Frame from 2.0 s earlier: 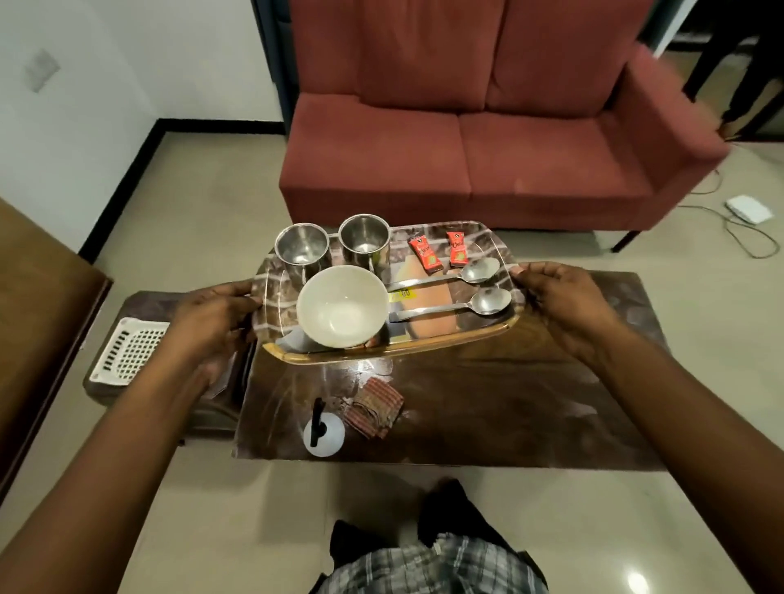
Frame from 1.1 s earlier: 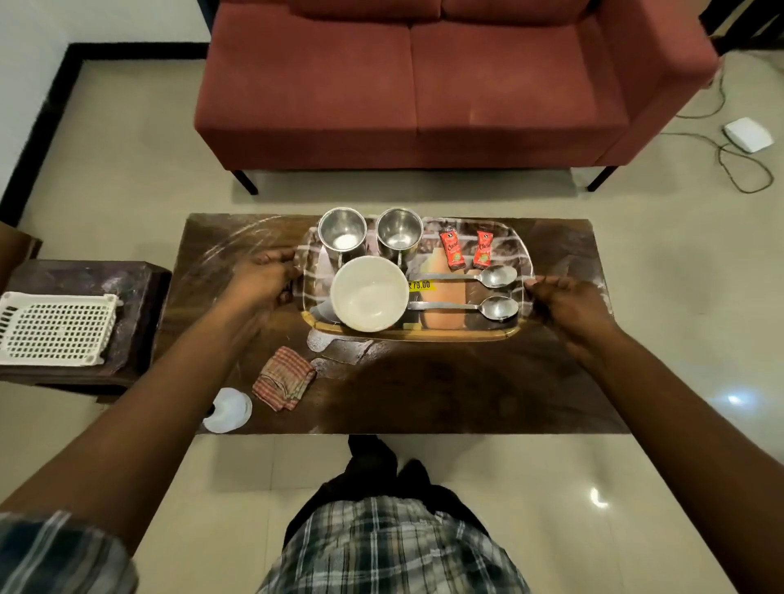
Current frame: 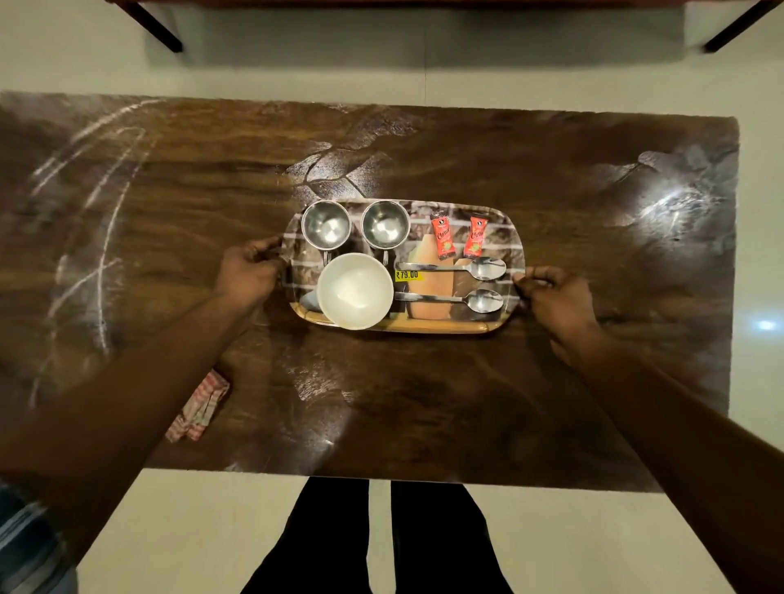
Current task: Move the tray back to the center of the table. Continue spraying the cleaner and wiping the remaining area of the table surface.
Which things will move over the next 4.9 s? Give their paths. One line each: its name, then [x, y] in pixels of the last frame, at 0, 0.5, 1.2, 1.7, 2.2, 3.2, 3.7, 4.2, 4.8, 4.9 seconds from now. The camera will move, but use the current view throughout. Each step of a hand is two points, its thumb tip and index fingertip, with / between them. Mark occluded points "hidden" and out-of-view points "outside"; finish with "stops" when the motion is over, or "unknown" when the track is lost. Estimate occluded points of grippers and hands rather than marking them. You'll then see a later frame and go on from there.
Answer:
white spray bottle with black nozzle: [75, 450] [75, 450] [75, 450] [75, 450] [75, 450] [75, 450] [55, 405] [68, 320] [87, 300] [76, 298]
red checkered cloth: [200, 405] [200, 405] [200, 405] [200, 405] [200, 405] [187, 392] [199, 374] [208, 169] [233, 122] [201, 122]
left hand: [282, 265]/[287, 246] [285, 268]/[290, 247] [281, 262]/[281, 250] [205, 263]/[203, 244] outside [45, 477]/[19, 414] [21, 390]/outside [21, 251]/[37, 262] [49, 227]/[59, 248] [38, 224]/[49, 244]
right hand: [517, 278]/[516, 277] [510, 276]/[512, 275] [514, 278]/[525, 268] [434, 277]/[435, 246] [207, 366]/[199, 332] [170, 461]/[136, 413] [176, 406]/[171, 385] [170, 186]/[183, 155] [167, 141]/[191, 110] [138, 145]/[163, 113]

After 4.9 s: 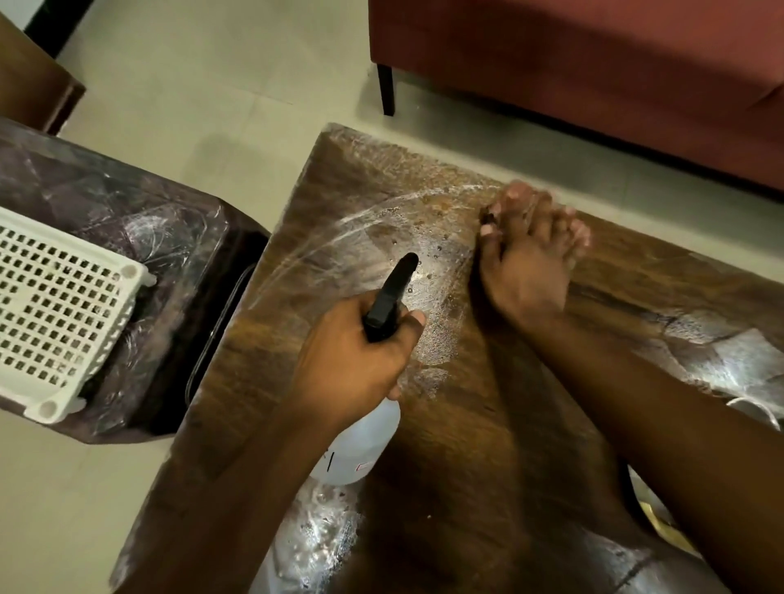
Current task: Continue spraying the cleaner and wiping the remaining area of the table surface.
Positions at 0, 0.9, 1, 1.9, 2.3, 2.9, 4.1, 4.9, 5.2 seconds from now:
white spray bottle with black nozzle: [366, 398] [272, 361] [267, 357] [238, 374] [212, 478] [212, 578] outside outside outside
red checkered cloth: [533, 218] [430, 165] [331, 209] [363, 158] [468, 227] [455, 306] [327, 256] [262, 542] outside
left hand: [415, 310]/[404, 335] [311, 272]/[307, 296] [302, 269]/[300, 292] [283, 287]/[272, 319] [280, 391]/[264, 415] [274, 472]/[261, 494] [192, 537]/[181, 560] outside outside
right hand: [490, 229]/[515, 201] [375, 188]/[389, 152] [317, 247]/[306, 205] [340, 200]/[336, 166] [411, 269]/[422, 232] [383, 343]/[405, 298] [283, 317]/[285, 273] outside outside

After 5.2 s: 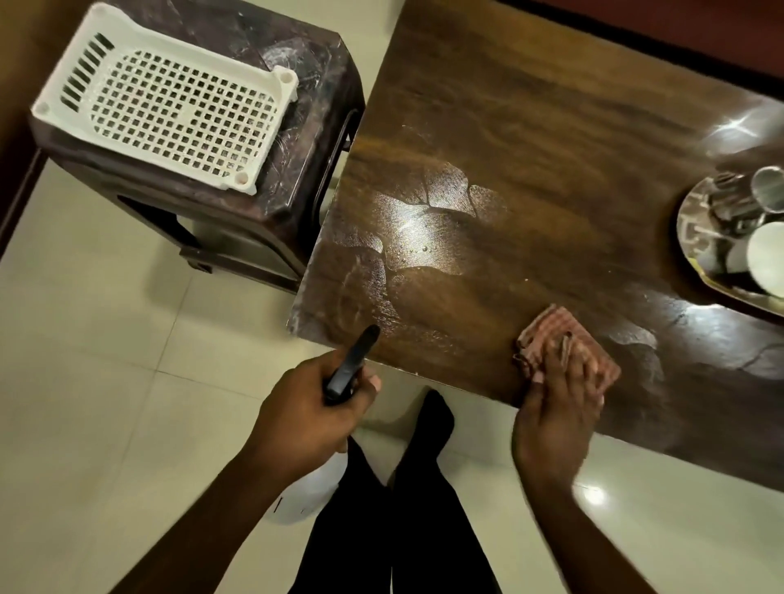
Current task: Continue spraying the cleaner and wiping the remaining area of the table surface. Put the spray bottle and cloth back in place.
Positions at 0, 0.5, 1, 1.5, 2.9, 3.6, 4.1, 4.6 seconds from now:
white spray bottle with black nozzle: [320, 447] [312, 445] [286, 456] [267, 472] hidden outside [36, 4] [67, 26]
red checkered cloth: [566, 350] [357, 297] [301, 318] [332, 236] outside [160, 42] [195, 100] [194, 90]
left hand: [372, 377]/[363, 386] [353, 371]/[343, 386] [320, 374]/[314, 392] [300, 387]/[294, 399] unknown
right hand: [539, 379]/[554, 345] [380, 321]/[354, 290] [337, 363]/[301, 351] [315, 293]/[316, 252] outside [180, 45]/[180, 42] [234, 96]/[207, 93] [221, 90]/[227, 65]

